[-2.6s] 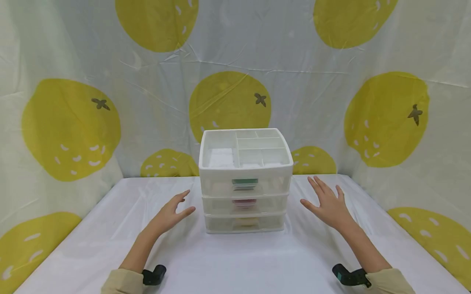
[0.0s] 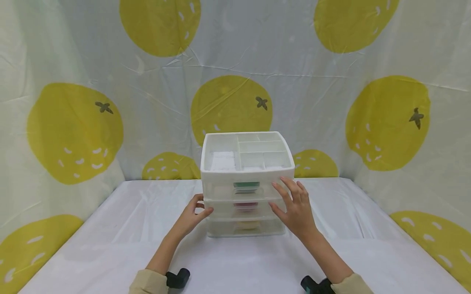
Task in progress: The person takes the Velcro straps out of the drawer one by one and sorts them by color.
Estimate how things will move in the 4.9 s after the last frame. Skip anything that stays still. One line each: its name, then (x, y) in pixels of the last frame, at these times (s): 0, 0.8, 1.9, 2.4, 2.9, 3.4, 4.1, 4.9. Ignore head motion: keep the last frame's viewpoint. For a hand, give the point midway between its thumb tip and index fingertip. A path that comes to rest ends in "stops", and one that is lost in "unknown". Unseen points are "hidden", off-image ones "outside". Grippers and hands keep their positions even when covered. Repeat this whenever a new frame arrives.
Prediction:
right hand: (277, 194) (268, 190) (264, 184) (265, 184) (266, 186) (267, 188) (265, 190) (266, 195)

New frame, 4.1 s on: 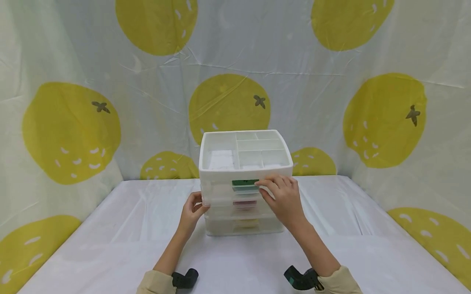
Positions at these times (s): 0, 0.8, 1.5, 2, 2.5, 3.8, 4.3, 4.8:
clear plastic drawer: (246, 191) (246, 194) (247, 197) (247, 199) (247, 202) (248, 207) stops
right hand: (263, 189) (265, 193) (266, 199) (267, 203) (270, 208) (273, 217) stops

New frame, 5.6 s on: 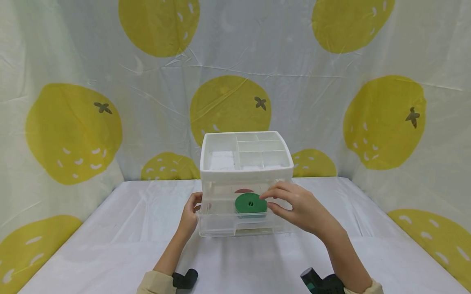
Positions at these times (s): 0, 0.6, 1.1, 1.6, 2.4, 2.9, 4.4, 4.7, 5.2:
green Velcro strap roll: (251, 205) (251, 205) (251, 205) (251, 205) (251, 205) (247, 206) (259, 197) (264, 194) (275, 190)
right hand: (272, 205) (268, 202) (267, 202) (262, 202) (251, 207) (251, 209) (267, 197) (272, 193) (285, 191)

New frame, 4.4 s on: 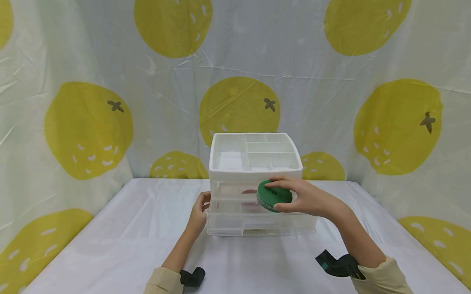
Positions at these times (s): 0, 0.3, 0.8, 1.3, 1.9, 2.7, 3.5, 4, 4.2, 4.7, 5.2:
green Velcro strap roll: (274, 195) (279, 192) (290, 189) (310, 182) (328, 177) (342, 183) (338, 198) (335, 208) (334, 211) (336, 216) (337, 216)
right hand: (275, 198) (281, 194) (294, 193) (315, 188) (333, 180) (345, 183) (340, 198) (337, 207) (337, 211) (338, 215) (342, 215)

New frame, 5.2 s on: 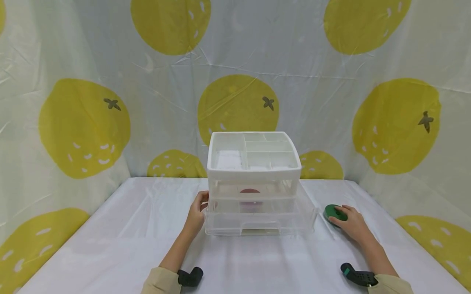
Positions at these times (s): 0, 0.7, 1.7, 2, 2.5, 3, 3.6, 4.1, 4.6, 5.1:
clear plastic drawer: (256, 208) (256, 208) (256, 208) (256, 208) (256, 208) (256, 208) (256, 208) (255, 208) (255, 204) (254, 198)
right hand: (340, 214) (339, 214) (330, 194) (328, 186) (319, 181) (309, 188) (292, 214) (293, 214) (288, 206) (284, 201)

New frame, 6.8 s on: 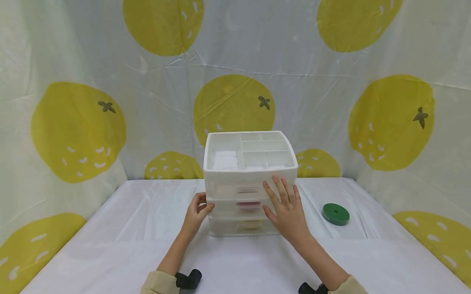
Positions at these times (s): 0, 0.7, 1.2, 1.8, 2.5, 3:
right hand: (270, 195) (261, 205) (261, 204) (263, 204) (263, 212) (264, 216)

